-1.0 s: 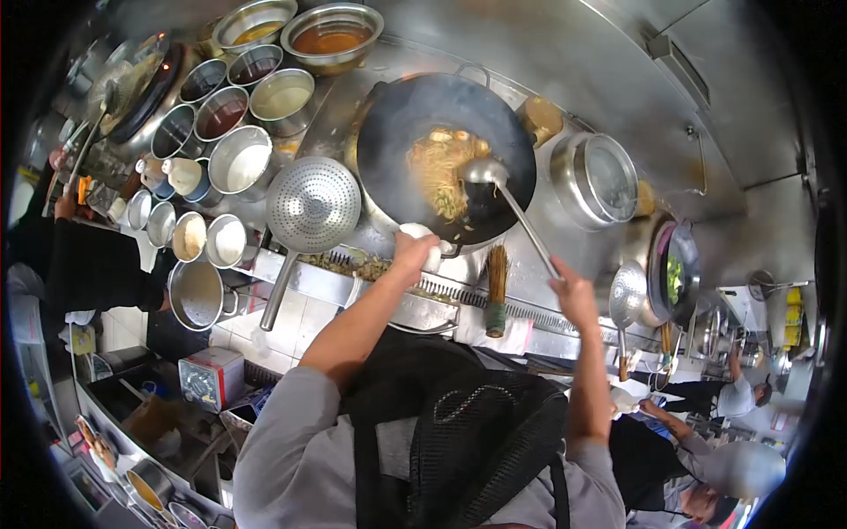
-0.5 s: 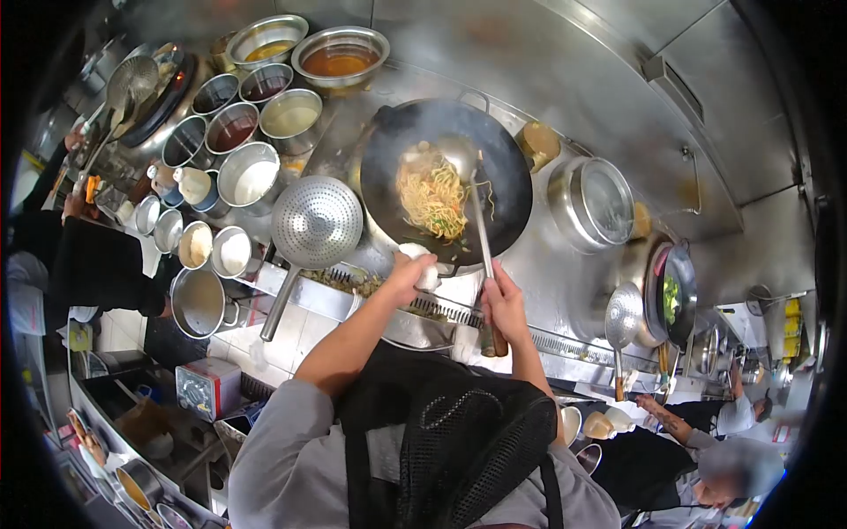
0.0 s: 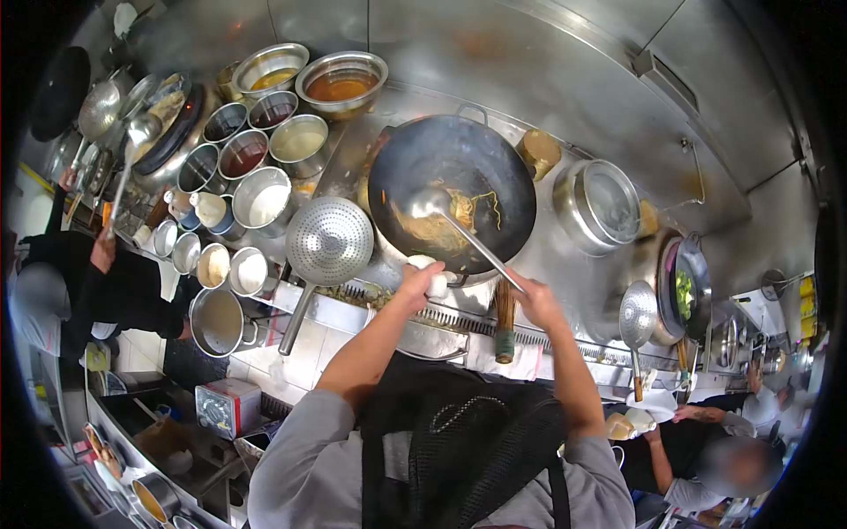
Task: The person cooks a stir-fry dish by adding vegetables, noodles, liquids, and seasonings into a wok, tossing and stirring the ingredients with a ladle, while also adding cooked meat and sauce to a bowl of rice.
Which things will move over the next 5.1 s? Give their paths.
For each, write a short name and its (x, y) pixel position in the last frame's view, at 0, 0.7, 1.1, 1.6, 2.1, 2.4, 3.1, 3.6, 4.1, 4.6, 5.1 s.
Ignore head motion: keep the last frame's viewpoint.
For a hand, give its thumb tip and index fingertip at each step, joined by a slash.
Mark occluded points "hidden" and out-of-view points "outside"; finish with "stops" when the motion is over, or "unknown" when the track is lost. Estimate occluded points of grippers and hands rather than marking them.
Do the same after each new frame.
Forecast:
black wok: (451, 194) (468, 234) (478, 252) (467, 242) (460, 203) (455, 200) (450, 195) (452, 209) (473, 247) (469, 242) (466, 203)
long steel ladle: (468, 238) (518, 306) (518, 300) (508, 269) (545, 277) (544, 252) (494, 211) (521, 252) (514, 294) (518, 269) (494, 250)
white cloth: (427, 274) (447, 305) (453, 309) (441, 329) (435, 278) (432, 277) (431, 277) (433, 283) (456, 316) (442, 350) (444, 281)
stir-fried noodles: (437, 220) (476, 228) (476, 245) (466, 207) (446, 210) (448, 206) (441, 206) (440, 220) (476, 236) (473, 208) (475, 211)
left hand: (441, 266)/(436, 261) (461, 296)/(463, 293) (464, 298)/(464, 296) (452, 321)/(447, 313) (446, 275)/(441, 268) (443, 274)/(433, 262) (443, 268)/(437, 260) (448, 276)/(447, 269) (467, 309)/(469, 308) (453, 341)/(450, 332) (457, 275)/(455, 274)
right hand: (515, 292)/(509, 270) (579, 359)/(570, 338) (584, 351)/(572, 334) (554, 316)/(549, 294) (592, 347)/(593, 319) (576, 302)/(575, 279) (499, 262)/(501, 248) (559, 312)/(559, 292) (559, 343)/(554, 321) (557, 316)/(553, 294) (521, 312)/(520, 289)

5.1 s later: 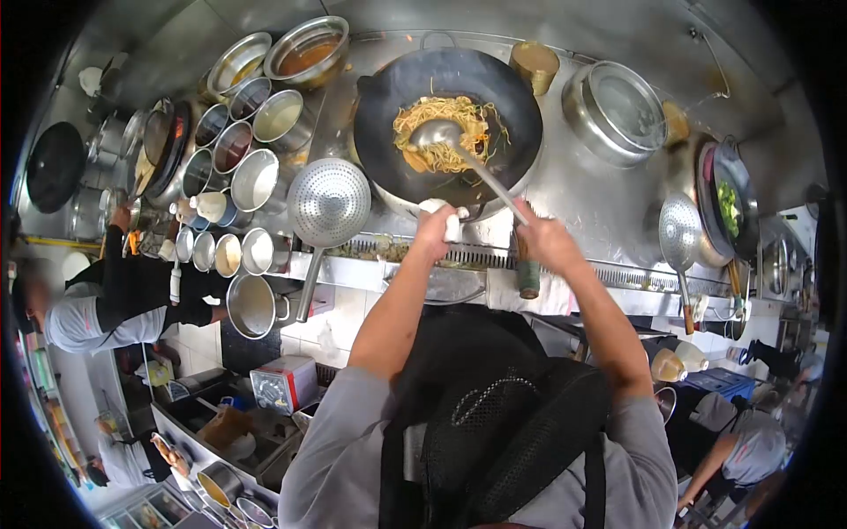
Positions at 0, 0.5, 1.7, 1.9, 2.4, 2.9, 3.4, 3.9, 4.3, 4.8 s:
black wok: (447, 130) (439, 179) (462, 193) (463, 174) (439, 132) (428, 126) (427, 124) (436, 176) (450, 205) (440, 196)
long steel ladle: (482, 172) (515, 210) (534, 228) (539, 217) (518, 174) (330, 57) (345, 53) (523, 270) (514, 258) (511, 249)
white cloth: (442, 217) (432, 288) (457, 309) (447, 239) (439, 220) (446, 216) (441, 212) (432, 279) (444, 316) (439, 287)
stir-fried noodles: (443, 134) (423, 150) (461, 143) (464, 158) (424, 148) (381, 134) (381, 134) (409, 131) (442, 130) (420, 164)
left hand: (455, 208)/(453, 207) (444, 267)/(440, 254) (471, 294)/(465, 278) (454, 248)/(461, 250) (453, 210)/(444, 203) (455, 207)/(435, 204) (451, 203)/(437, 202) (447, 260)/(445, 235) (457, 302)/(452, 285) (452, 276)/(451, 272)
right hand: (527, 238)/(521, 211) (581, 255)/(567, 221) (601, 274)/(588, 247) (616, 257)/(599, 232) (581, 257)/(578, 223) (371, 89)/(368, 67) (389, 90)/(392, 70) (611, 323)/(596, 290) (579, 302)/(568, 275) (594, 300)/(580, 273)

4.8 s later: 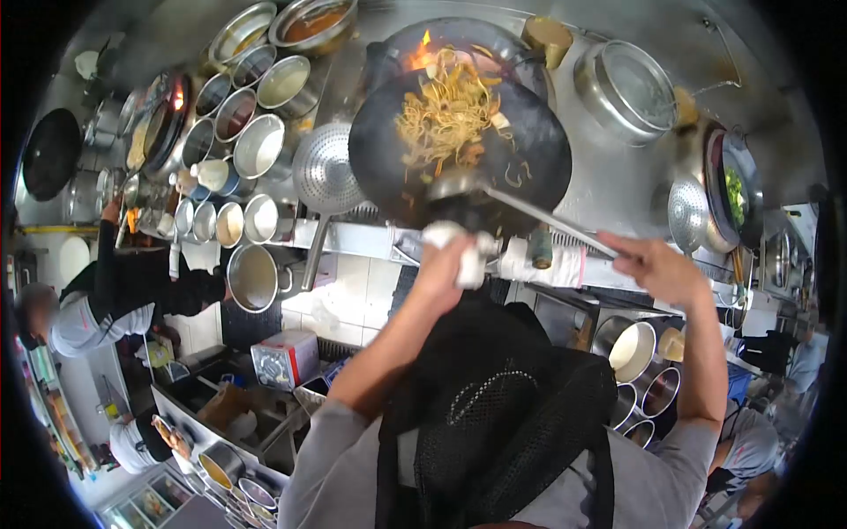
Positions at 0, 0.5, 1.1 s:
black wok: (459, 156) (451, 136) (452, 125)
long steel ladle: (533, 212) (547, 120) (472, 185)
white cloth: (457, 250) (428, 229) (426, 240)
stir-fried noodles: (447, 116) (419, 113) (419, 94)
left hand: (471, 239)/(469, 235) (440, 218)/(445, 216) (441, 233)/(424, 211)
right hand: (618, 267)/(603, 239) (575, 232)/(584, 199) (497, 210)/(479, 206)

